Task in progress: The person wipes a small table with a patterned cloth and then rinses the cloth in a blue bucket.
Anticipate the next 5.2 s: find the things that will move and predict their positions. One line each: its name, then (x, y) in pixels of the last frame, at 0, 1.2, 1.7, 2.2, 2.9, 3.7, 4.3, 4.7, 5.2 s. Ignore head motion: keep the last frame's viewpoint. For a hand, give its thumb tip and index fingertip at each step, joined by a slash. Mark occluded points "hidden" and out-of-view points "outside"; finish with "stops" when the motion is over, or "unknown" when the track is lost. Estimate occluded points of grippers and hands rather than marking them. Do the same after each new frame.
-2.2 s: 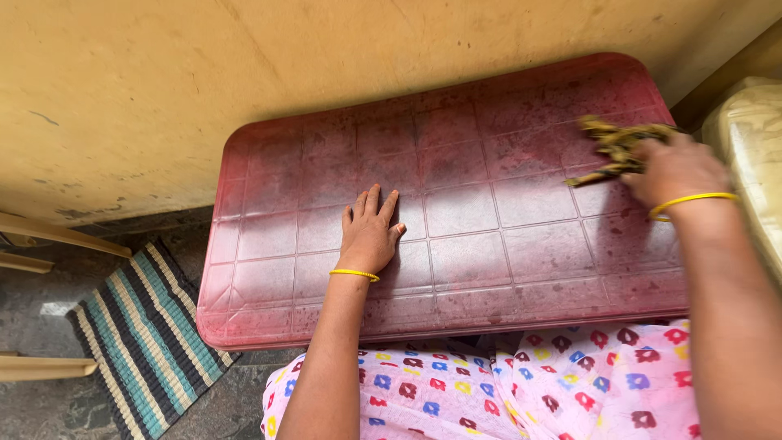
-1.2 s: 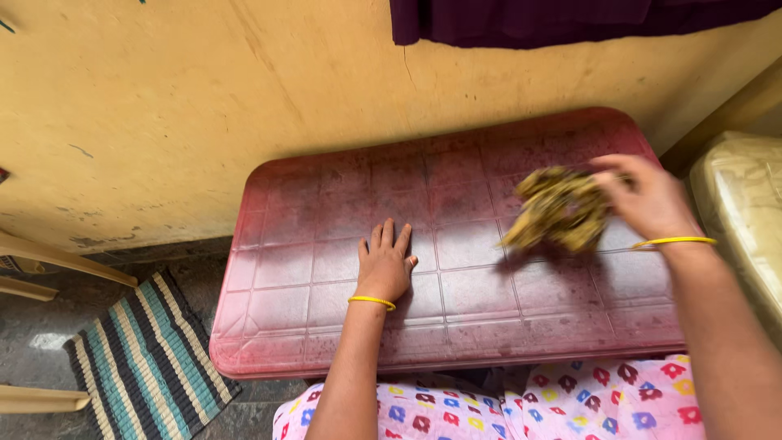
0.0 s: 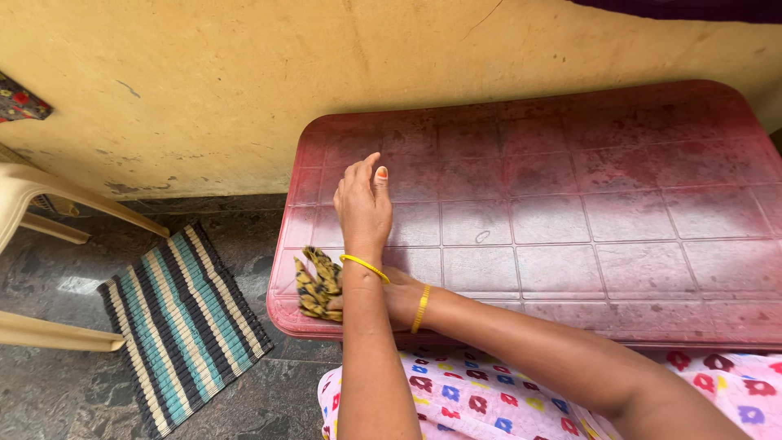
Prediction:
yellow and black patterned cloth: (323, 287) (426, 285) (629, 193) (580, 151) (309, 314) (639, 303) (373, 167) (422, 140) (671, 116)
left hand: (388, 171)/(379, 155) (424, 226)/(414, 207) (419, 224)/(408, 208) (427, 220)/(412, 208) (387, 176)/(377, 155) (445, 222)/(437, 207) (392, 221)/(383, 218) (401, 228)/(382, 211) (415, 246)/(403, 198)
right hand: (353, 302)/(339, 287) (444, 343)/(427, 311) (694, 143)/(710, 133) (564, 139)/(577, 141) (344, 325)/(323, 323) (643, 245)/(625, 233) (386, 193)/(372, 177) (426, 167)/(423, 155) (662, 131)/(676, 119)

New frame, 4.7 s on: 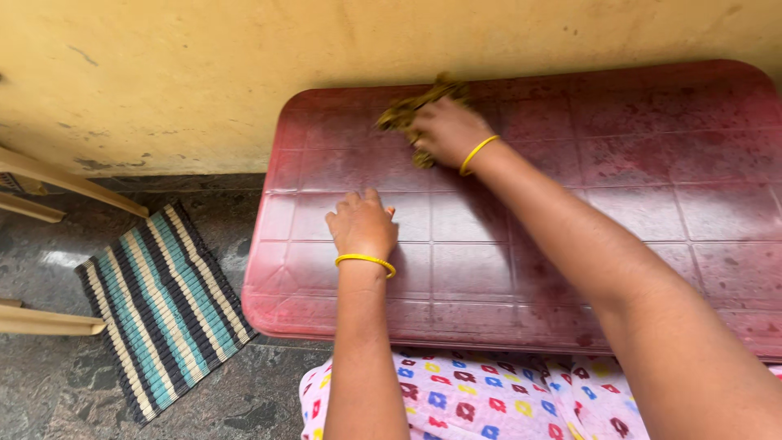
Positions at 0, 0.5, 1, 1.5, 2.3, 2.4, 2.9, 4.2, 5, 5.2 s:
yellow and black patterned cloth: (418, 116) (691, 93) (749, 239) (466, 296) (556, 208) (500, 231) (612, 154) (383, 224) (464, 168) (461, 163)
left hand: (393, 214)/(372, 196) (408, 234)/(395, 182) (411, 227)/(399, 180) (409, 229)/(396, 183) (422, 222)/(417, 182) (424, 220)/(421, 182) (475, 211)/(479, 168) (430, 240)/(426, 220) (436, 156)/(431, 146) (465, 153)/(454, 144)
right hand: (422, 147)/(418, 133) (681, 110)/(698, 97) (744, 244)/(768, 235) (474, 311)/(466, 294) (534, 245)/(533, 233) (496, 279)/(487, 269) (715, 141)/(730, 122) (704, 176)/(704, 163) (736, 175)/(740, 163) (743, 173)/(747, 160)

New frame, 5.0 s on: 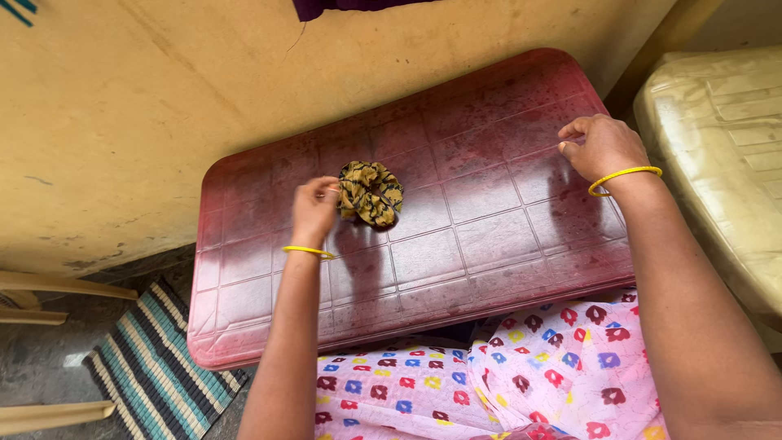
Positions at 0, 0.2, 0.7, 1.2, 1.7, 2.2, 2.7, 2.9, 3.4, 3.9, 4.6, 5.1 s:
yellow and black patterned cloth: (369, 193) (370, 189) (571, 187) (318, 251) (259, 316) (523, 223) (434, 199) (433, 191) (593, 192) (356, 303) (515, 122) (309, 147)
left hand: (337, 190)/(334, 182) (367, 180)/(358, 175) (551, 207)/(569, 188) (317, 276)/(325, 259) (268, 322)/(265, 303) (497, 240)/(502, 216) (347, 235)/(337, 211) (353, 243)/(341, 210) (343, 247)/(334, 218) (341, 247)/(333, 221) (345, 253)/(334, 223) (304, 212)/(279, 187)
right hand: (563, 149)/(567, 138) (567, 147)/(571, 135) (587, 139)/(590, 131) (574, 142)/(578, 136) (540, 169)/(544, 157) (552, 148)/(555, 139) (457, 204)/(445, 189) (458, 211)/(436, 196) (592, 205)/(605, 196) (376, 318)/(379, 307) (523, 150)/(529, 128) (316, 182)/(312, 169)

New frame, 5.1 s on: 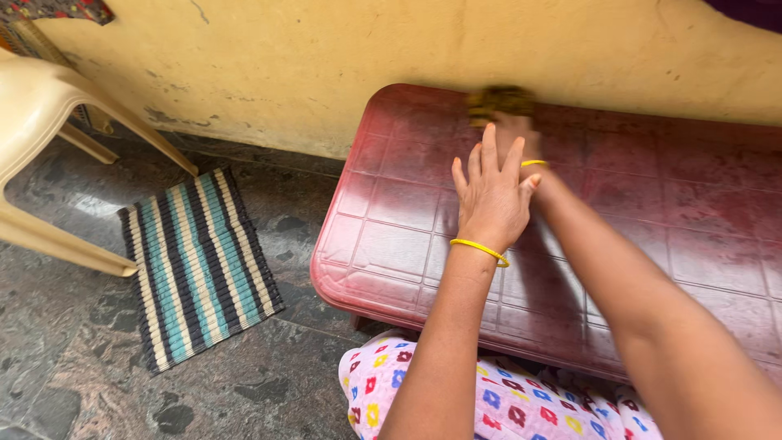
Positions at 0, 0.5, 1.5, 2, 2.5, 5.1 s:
yellow and black patterned cloth: (501, 106) (383, 275) (619, 274) (583, 287) (749, 220) (518, 127)
left hand: (534, 180)/(517, 140) (486, 172)/(470, 140) (492, 224)/(482, 203) (487, 222)/(477, 200) (493, 222)/(481, 207) (496, 128)/(494, 123)
right hand: (489, 146)/(488, 131) (453, 300)/(437, 289) (584, 323)/(580, 306) (632, 277)/(612, 235) (760, 195)/(769, 203) outside

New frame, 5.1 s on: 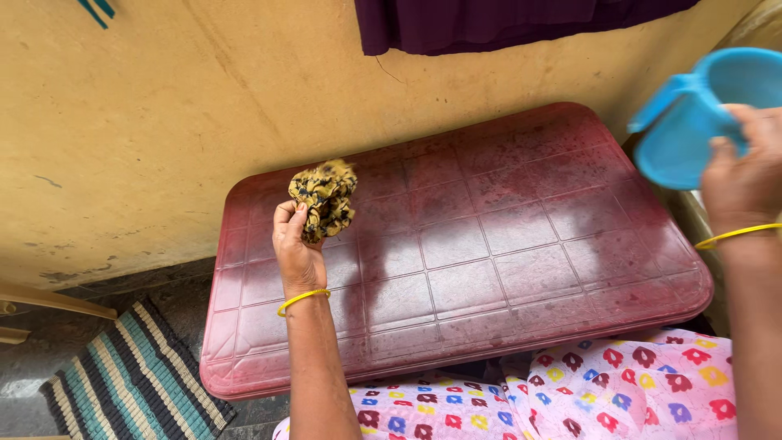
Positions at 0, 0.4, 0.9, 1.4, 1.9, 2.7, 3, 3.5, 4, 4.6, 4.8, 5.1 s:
yellow and black patterned cloth: (323, 199) (352, 192) (446, 219) (466, 232) (485, 244) (466, 162) (442, 233) (462, 192) (478, 191) (485, 203) (477, 192) (455, 175)
small blue plastic bucket with handle: (709, 120) (479, 215) (465, 235) stops
left hand: (303, 208)/(301, 204) (322, 211)/(320, 199) (431, 232)/(431, 199) (433, 234)/(431, 214) (429, 235)/(428, 220) (451, 241)/(432, 167) (429, 218)/(401, 155) (442, 221)/(403, 145) (414, 203)/(384, 154) (474, 229)/(457, 170) (477, 230)/(456, 167) (459, 206)/(445, 161)
right hand: (695, 152)/(704, 127) (496, 243)/(483, 229) (493, 234)/(490, 221) (463, 243)/(468, 240) (464, 240)/(459, 235) (496, 98)/(488, 86) (501, 194)/(491, 180) (467, 234)/(470, 195) (503, 176)/(498, 156) (509, 185)/(494, 170) (505, 172)/(495, 157) (489, 182)/(476, 140)

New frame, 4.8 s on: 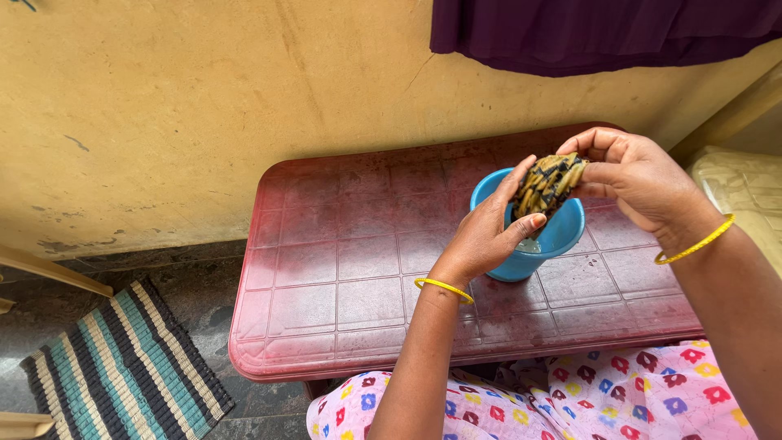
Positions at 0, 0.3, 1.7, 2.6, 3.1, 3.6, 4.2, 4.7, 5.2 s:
yellow and black patterned cloth: (546, 186) (528, 166) (539, 185) (533, 188) (540, 194) (544, 198) (538, 177) (538, 187) (548, 190)
left hand: (548, 222)/(530, 158) (526, 197)/(517, 152) (541, 196)/(544, 178) (524, 192)/(534, 170) (529, 205)/(535, 189) (531, 203)/(543, 187) (511, 183)/(519, 175) (524, 186)/(530, 168) (524, 211)/(548, 159)
right hand: (575, 170)/(566, 154) (566, 175)/(557, 133) (568, 188)/(548, 167) (549, 186)/(547, 181) (545, 187)/(557, 181) (548, 167)/(555, 199) (577, 153)/(570, 193) (564, 165)/(563, 190) (561, 161)/(552, 193)

